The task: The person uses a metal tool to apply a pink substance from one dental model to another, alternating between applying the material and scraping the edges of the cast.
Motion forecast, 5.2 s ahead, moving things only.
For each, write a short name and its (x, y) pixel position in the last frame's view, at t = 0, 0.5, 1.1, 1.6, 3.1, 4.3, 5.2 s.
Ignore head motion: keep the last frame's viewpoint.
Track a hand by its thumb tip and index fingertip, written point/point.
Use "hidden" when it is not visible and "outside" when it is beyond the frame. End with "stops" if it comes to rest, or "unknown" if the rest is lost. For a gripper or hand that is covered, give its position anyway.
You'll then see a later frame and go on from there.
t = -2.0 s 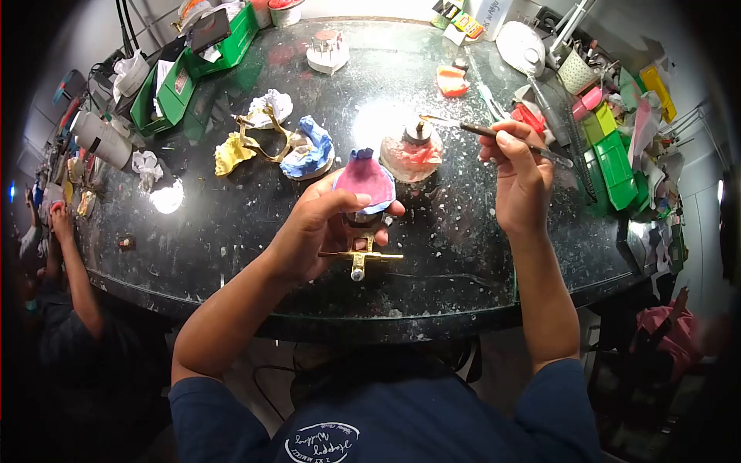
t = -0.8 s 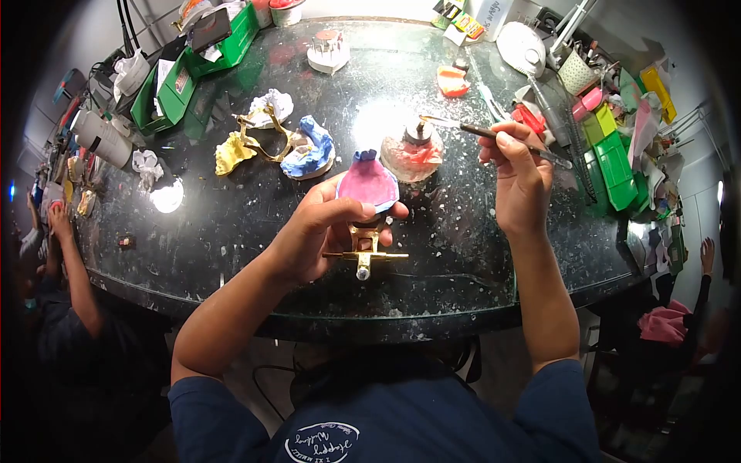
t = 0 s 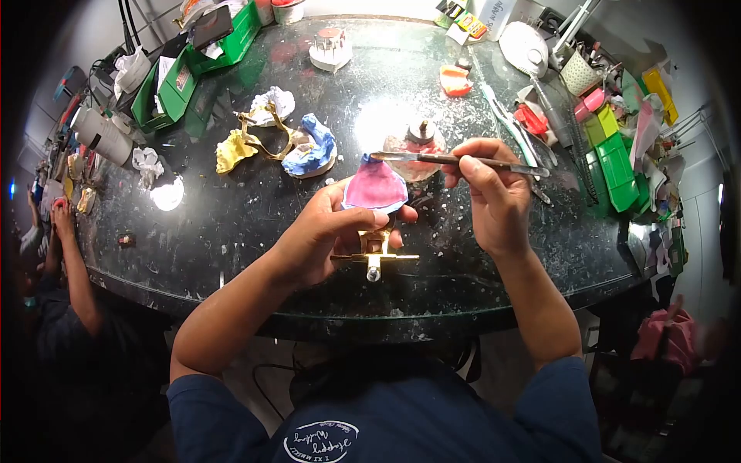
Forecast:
metal wax knife with dark handle: (457, 161) (455, 161) (456, 160) (485, 144) hidden (465, 165) (482, 157)
right hand: (468, 162)/(460, 152) (463, 162)/(452, 153) (463, 160)/(454, 153) (499, 149)/(491, 138) unknown

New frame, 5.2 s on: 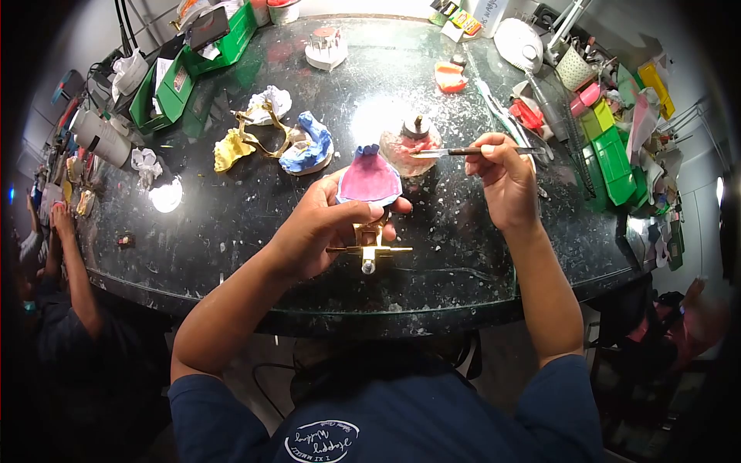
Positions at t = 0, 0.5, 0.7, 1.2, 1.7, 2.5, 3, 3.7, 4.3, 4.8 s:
blue dental cast with pink wax on brass articulator: (370, 185) (372, 185) (371, 186) (371, 181) (377, 173) (371, 165) stops
metal wax knife with dark handle: (477, 150) (481, 142) (482, 140) (487, 130) (488, 129) (487, 129) (488, 129) (488, 129) (468, 154) (466, 153)
left hand: (382, 210)/(389, 183) (382, 210)/(389, 181) (382, 211)/(388, 178) (380, 208)/(383, 165) (340, 163)/(372, 141) (353, 166)/(349, 124) stops

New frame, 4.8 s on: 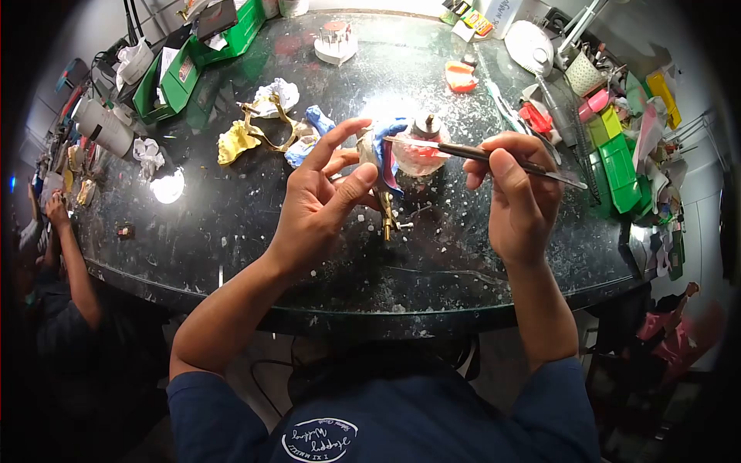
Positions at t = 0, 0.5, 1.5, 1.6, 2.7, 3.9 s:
metal wax knife with dark handle: (480, 155) (481, 161) (493, 152) (490, 152) (487, 153) (505, 130)
right hand: (503, 155)/(489, 143) (497, 159)/(490, 148) (512, 148)/(502, 143) (508, 149)/(499, 144) (502, 150)/(494, 146) (519, 131)/(513, 125)

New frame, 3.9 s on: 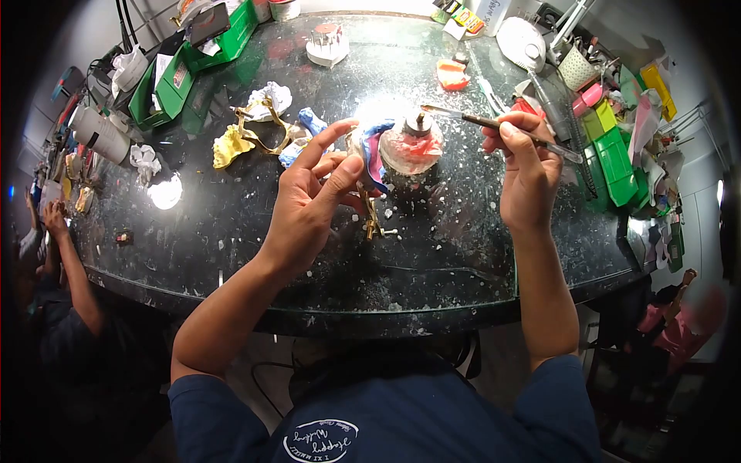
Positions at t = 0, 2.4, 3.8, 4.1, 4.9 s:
metal wax knife with dark handle: (496, 125) (492, 126) (459, 184) (461, 187) (457, 204)
left hand: (355, 161)/(352, 125) (349, 160)/(349, 122) (342, 153)/(347, 123) (339, 151)/(353, 127) (330, 148)/(361, 127)
right hand: (509, 126)/(503, 121) (505, 128)/(498, 121) (455, 193)/(460, 173) (457, 196)/(463, 176) (449, 213)/(453, 192)

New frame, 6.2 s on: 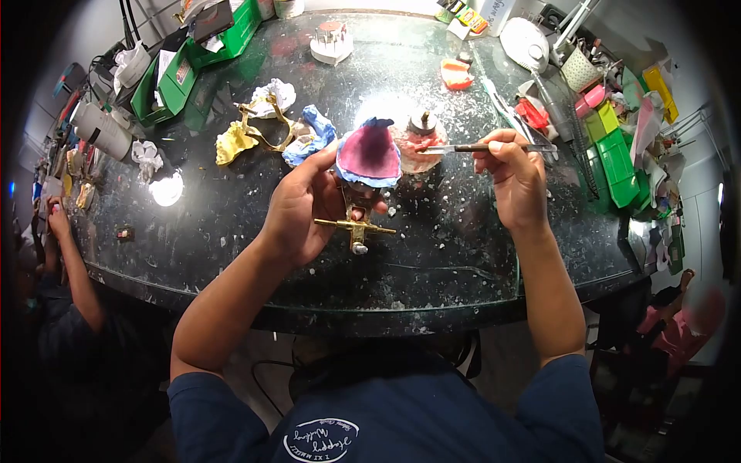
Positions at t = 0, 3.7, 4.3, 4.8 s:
metal wax knife with dark handle: (483, 147) hidden (458, 163) (450, 180)
left hand: (328, 147)/(373, 152) (334, 188)/(367, 174) (338, 189)/(376, 170) (336, 189)/(370, 175)

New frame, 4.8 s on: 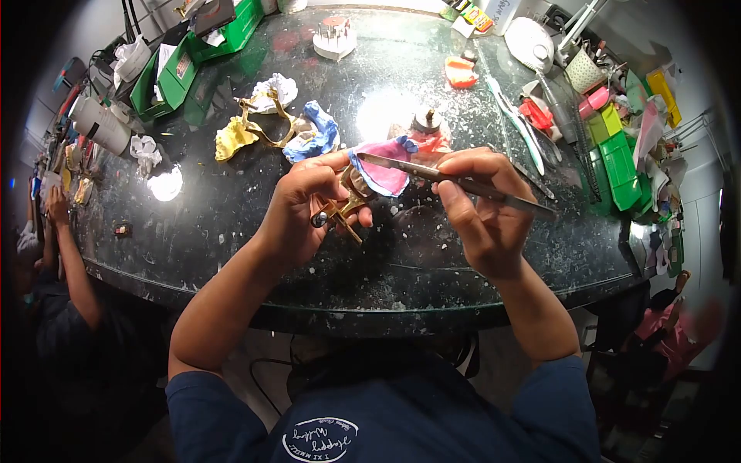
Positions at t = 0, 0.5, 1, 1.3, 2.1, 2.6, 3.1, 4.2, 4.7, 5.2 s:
blue dental cast with pink wax on brass articulator: (376, 172) (377, 169) (369, 160) (370, 159) (370, 159) (370, 141) (374, 138) (370, 140) stops
metal wax knife with dark handle: (456, 181) (454, 188) (488, 149) (487, 149) (486, 148) (505, 128) (505, 127) hidden hidden hidden
left hand: (338, 187)/(373, 173) (337, 186)/(373, 171) (332, 178)/(369, 158) (330, 176)/(364, 158) (332, 176)/(362, 159) (340, 163)/(356, 125) (371, 206)/(354, 122) (362, 199)/(352, 119) (359, 195)/(354, 119) (357, 193)/(354, 118)
right hand: (446, 187)/(450, 168) (451, 188)/(458, 171) (505, 146)/(495, 142) (503, 146)/(495, 141) (505, 144)/(495, 140) (519, 131)/(514, 124) (519, 130)/(513, 123) unknown

